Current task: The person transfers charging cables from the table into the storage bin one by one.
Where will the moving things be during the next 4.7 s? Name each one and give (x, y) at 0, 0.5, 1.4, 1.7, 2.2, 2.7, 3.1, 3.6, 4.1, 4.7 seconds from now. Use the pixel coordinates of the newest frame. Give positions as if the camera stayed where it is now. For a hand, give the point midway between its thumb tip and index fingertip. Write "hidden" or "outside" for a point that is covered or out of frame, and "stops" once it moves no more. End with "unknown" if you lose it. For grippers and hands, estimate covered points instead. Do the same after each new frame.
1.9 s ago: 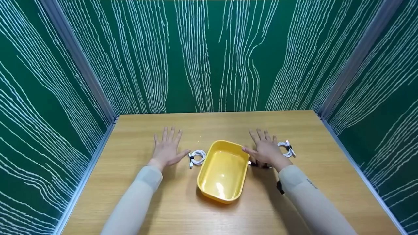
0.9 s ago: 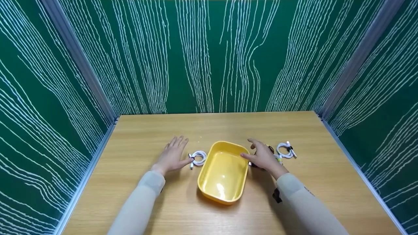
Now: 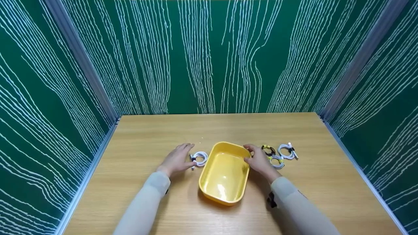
coiled white cable with black tie: (200, 159) (200, 159) (200, 158) (200, 158) (201, 158) (200, 158) (199, 158) (197, 154) (198, 151) (201, 150)
left hand: (204, 152) (207, 153) (211, 155) (211, 155) (210, 157) (210, 158) (209, 158) (207, 154) (209, 150) (212, 148)

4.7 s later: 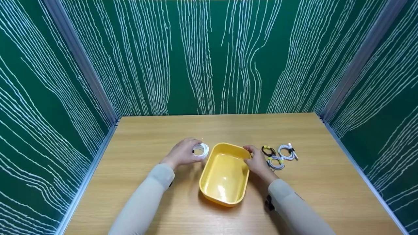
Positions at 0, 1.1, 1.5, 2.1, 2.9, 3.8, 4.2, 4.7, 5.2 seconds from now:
coiled white cable with black tie: (201, 151) (212, 158) (218, 162) (226, 170) (232, 183) (233, 192) (232, 195) stops
left hand: (212, 149) (223, 158) (229, 161) (237, 170) (242, 183) (240, 193) (240, 195) (242, 189) (239, 173)

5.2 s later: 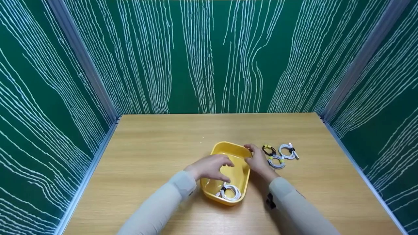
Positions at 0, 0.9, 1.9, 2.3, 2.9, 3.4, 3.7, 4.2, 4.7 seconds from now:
left hand: (240, 172) (227, 156) (222, 155) (222, 156) (220, 158) stops
right hand: (254, 151) (254, 151) (254, 152) (253, 152) (253, 151) (254, 151) (254, 149) (258, 147) (265, 145)

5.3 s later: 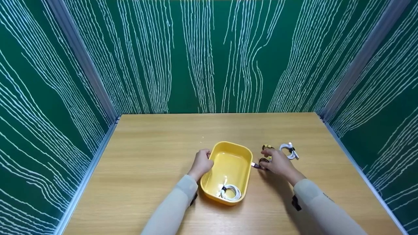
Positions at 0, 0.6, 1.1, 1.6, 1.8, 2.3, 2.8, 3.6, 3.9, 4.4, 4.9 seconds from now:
coiled black cable with red tie: (264, 163) (264, 163) (263, 163) (263, 164) (264, 162) (265, 156) (264, 149) (253, 152) (247, 155) (241, 160) (233, 165)
right hand: (269, 156) (269, 166) (269, 167) (269, 167) (270, 166) (270, 161) (271, 153) (261, 156) (256, 159) (249, 165) (243, 170)

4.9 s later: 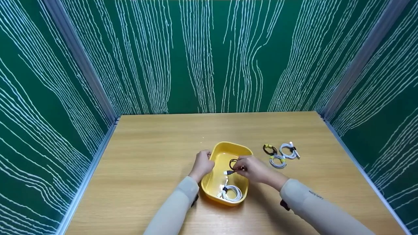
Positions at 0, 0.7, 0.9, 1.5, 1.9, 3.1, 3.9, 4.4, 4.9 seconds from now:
coiled black cable with red tie: (234, 166) (226, 173) (224, 175) (217, 182) stops
right hand: (243, 171) (236, 178) (234, 179) (228, 184) (226, 187) (231, 179) (236, 171) (239, 166) (243, 159)

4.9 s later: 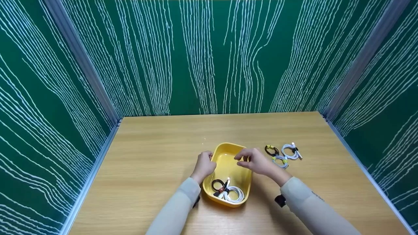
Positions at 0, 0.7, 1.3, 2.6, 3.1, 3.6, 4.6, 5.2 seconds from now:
right hand: (244, 161) (251, 155) (259, 150) (274, 151) (276, 151) (275, 151) (272, 155) (271, 154)

